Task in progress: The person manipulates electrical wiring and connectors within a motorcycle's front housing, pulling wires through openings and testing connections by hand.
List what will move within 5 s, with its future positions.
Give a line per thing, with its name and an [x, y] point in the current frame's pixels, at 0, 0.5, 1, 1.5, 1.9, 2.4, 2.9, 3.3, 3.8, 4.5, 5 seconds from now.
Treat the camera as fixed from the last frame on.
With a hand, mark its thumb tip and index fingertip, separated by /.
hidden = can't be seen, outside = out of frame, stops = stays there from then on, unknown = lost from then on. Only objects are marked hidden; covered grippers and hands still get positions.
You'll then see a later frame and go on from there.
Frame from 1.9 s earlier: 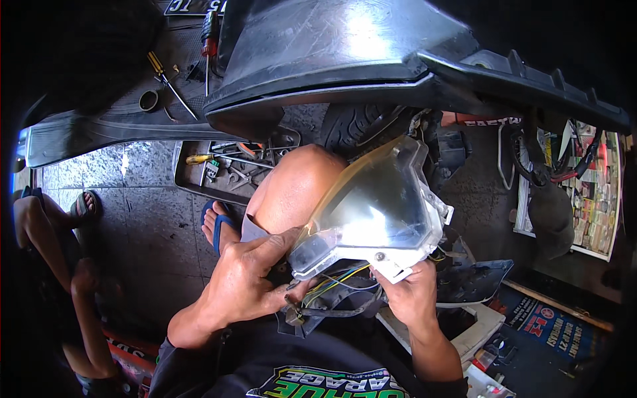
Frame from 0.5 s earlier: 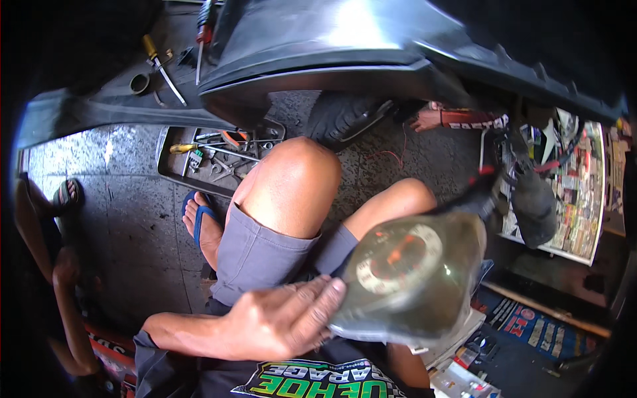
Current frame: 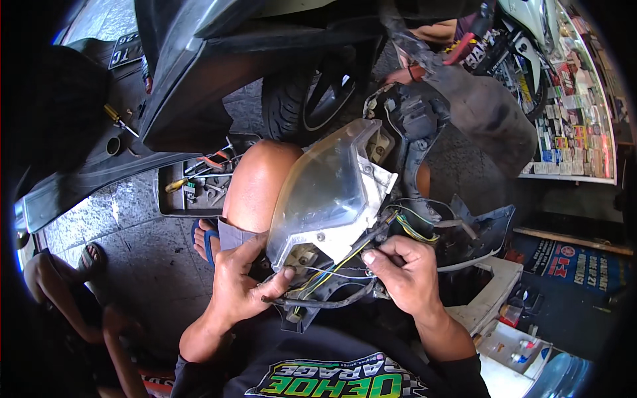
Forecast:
speedometer assembly with black housing and wiring: [348, 209] [321, 195] [316, 192] stops
dark bulb socket with grey wire: [396, 260] [392, 243] [387, 245] [412, 238] [419, 234] [411, 262] [414, 249] [416, 238] [415, 238] [409, 249] [410, 254]
left hand: [290, 271]/[280, 239] [278, 257]/[257, 235] [216, 243]/[214, 200] [334, 310]/[340, 291] [331, 303]/[326, 293] [322, 296]/[333, 272] [324, 297]/[333, 274] [333, 293]/[334, 272] [341, 276]/[331, 268] [351, 254]/[359, 229] [349, 256]/[352, 237]
right hand: [368, 254]/[379, 266] [376, 263]/[383, 257] [377, 263]/[382, 255] [422, 251]/[409, 246] [433, 243]/[420, 237] [432, 257]/[419, 258] [415, 255]/[421, 243] [400, 243]/[408, 222] [397, 244]/[395, 228] [387, 249]/[387, 236] [367, 261]/[384, 234]

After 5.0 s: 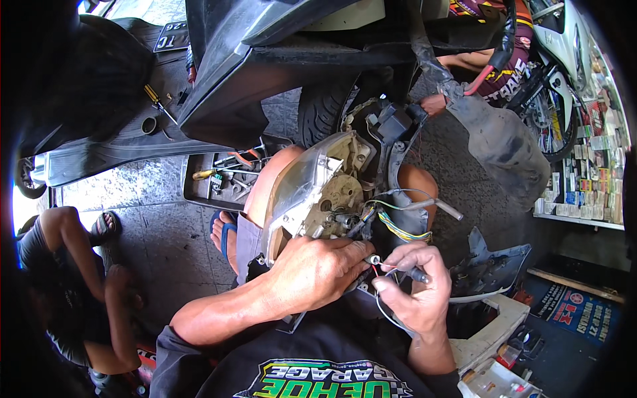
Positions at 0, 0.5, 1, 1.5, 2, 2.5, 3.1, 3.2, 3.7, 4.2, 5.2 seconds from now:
dark bulb socket with grey wire: [418, 276] [406, 283] [439, 282] [430, 279] [432, 279] [422, 296] [418, 274] [412, 276] [412, 324] [362, 349] hidden
small clear bulb: hidden hidden hidden hidden hidden hidden hidden hidden hidden [376, 348] [409, 267]
left hand: [359, 270]/[365, 251] [354, 275]/[363, 256] [354, 266]/[362, 248] [356, 269]/[362, 250] [358, 269]/[365, 248] [367, 287]/[372, 278] [356, 275]/[360, 259] [363, 278]/[370, 252] [375, 314]/[378, 287] [357, 356]/[370, 333] [189, 180]/[190, 181]
right hand: [375, 276]/[396, 252] [373, 272]/[381, 267] [399, 286]/[405, 266] [395, 282]/[394, 263] [401, 277]/[393, 264] [378, 297]/[384, 277] [399, 285]/[395, 261] [389, 289]/[388, 265] [376, 316]/[388, 301] [368, 352]/[374, 336] [412, 274]/[407, 254]

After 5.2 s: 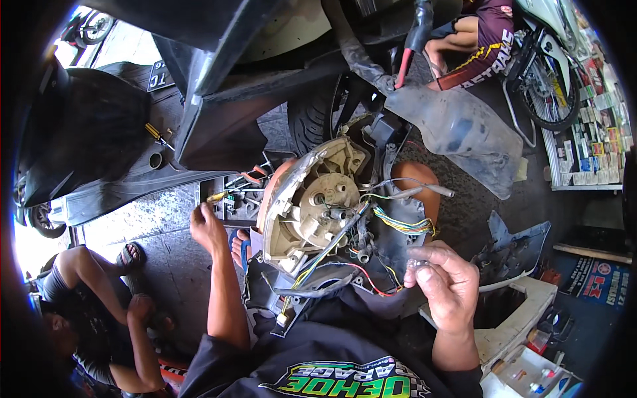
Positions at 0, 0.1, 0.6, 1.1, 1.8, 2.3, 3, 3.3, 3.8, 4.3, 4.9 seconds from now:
speedometer assembly with black housing and wiring: [331, 211] [331, 211] [332, 210] [334, 211] [335, 212] [336, 214] [335, 211] [338, 212] [342, 212] stops
small clear bulb: [414, 265] [408, 265] [392, 270] [387, 266] [377, 262] hidden hidden hidden hidden hidden hidden
left hand: [204, 204]/[206, 204] [197, 215]/[202, 211] [347, 272]/[362, 246] [357, 267]/[366, 246] [360, 266]/[364, 250] [358, 266]/[354, 257] [337, 308]/[332, 265] [329, 303]/[336, 279] stops
right hand: [417, 271]/[411, 252] [408, 273]/[404, 256] [397, 277]/[396, 258] [393, 273]/[394, 257] [385, 271]/[388, 256] [381, 273]/[382, 263] [367, 260]/[361, 241] [363, 265]/[360, 247] [369, 256]/[384, 255] [358, 258]/[379, 253] [360, 243]/[377, 246]

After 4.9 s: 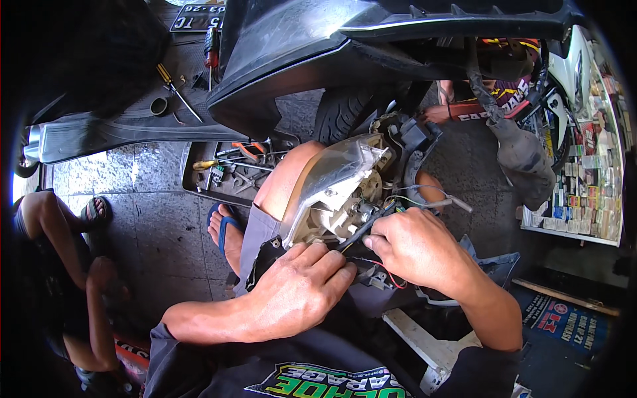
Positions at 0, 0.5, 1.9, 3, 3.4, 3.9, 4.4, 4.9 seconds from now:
speedometer assembly with black housing and wiring: [358, 204] [357, 203] [340, 209] [330, 206] [339, 208] [363, 216] stops
multicoloured wire bundle with connectors: [417, 228] [417, 228] [417, 228] [362, 210] [413, 221] [479, 264] [479, 281] [481, 285]
left hand: [335, 291]/[347, 270] [333, 289]/[345, 269] [319, 270]/[318, 241] [285, 209]/[276, 157] [300, 202]/[280, 149] [393, 250]/[392, 195] [483, 257]/[496, 236] [503, 248]/[511, 231]
right hand: [372, 237]/[384, 243] [371, 237]/[388, 232] [382, 302]/[382, 296] [414, 203]/[414, 203] [476, 185]/[472, 173] [530, 217]/[525, 189] [510, 243]/[509, 210] [493, 241]/[501, 227]

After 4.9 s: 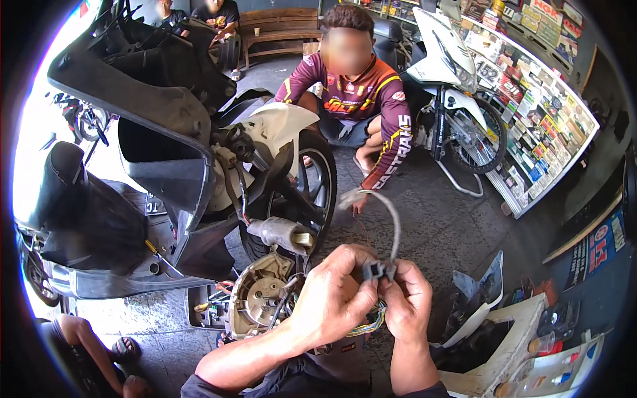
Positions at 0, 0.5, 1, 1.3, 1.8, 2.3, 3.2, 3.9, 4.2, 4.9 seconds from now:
multicoloured wire bundle with connectors: [376, 318] [355, 319] [357, 312] [341, 309] [340, 299] [339, 288] [342, 297] hidden hidden [315, 315]
wiring harness with grey rubber boot: [281, 234] [281, 234] [281, 234] [277, 240] [271, 234] [259, 249] [256, 247] [264, 239] [271, 245] [260, 230]
left hand: [368, 283]/[369, 266] [348, 277]/[346, 271] [272, 254]/[292, 257] [285, 222]/[301, 227] [288, 218]/[299, 221] [279, 252]/[281, 238] [279, 229]/[300, 241] [283, 214]/[303, 228] [265, 202]/[291, 223] [283, 200]/[293, 220]
right hand: [382, 279]/[381, 265] [349, 293]/[355, 274] [345, 259]/[349, 246] [320, 251]/[322, 234] [313, 262]/[321, 254] [246, 221]/[252, 218] [288, 205]/[294, 209] [307, 278]/[317, 270] [306, 274]/[319, 270] [305, 271]/[322, 263]

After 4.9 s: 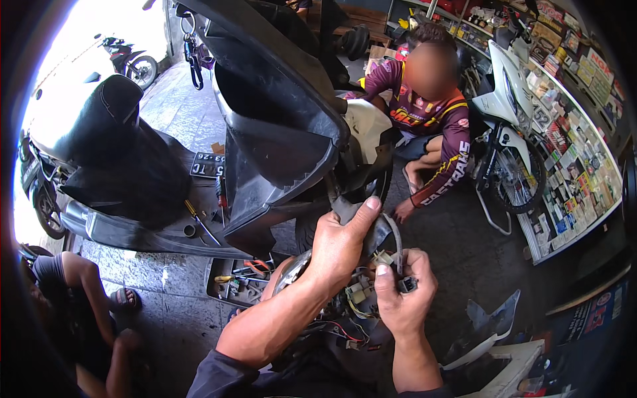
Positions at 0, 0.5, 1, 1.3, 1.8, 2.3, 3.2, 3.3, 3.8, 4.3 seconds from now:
multicoloured wire bundle with connectors: [363, 311] [365, 313] [391, 313] [397, 314] [399, 314] [395, 319] stops
left hand: [376, 197]/[377, 217] [381, 201]/[380, 216] [388, 213]/[389, 230] [387, 215]/[386, 232] [385, 216]/[382, 234] [387, 217]/[385, 233] [389, 230]/[383, 235] [388, 230]/[384, 236] [387, 232]/[385, 236] [383, 236]/[379, 236]
right hand: [376, 267]/[393, 263] [372, 262]/[388, 257] [420, 281]/[412, 255] [432, 279]/[414, 239] [442, 285]/[420, 235] [397, 287]/[406, 269] [401, 272]/[417, 253] [402, 271]/[415, 252] [401, 269]/[417, 241] [395, 271]/[406, 245]

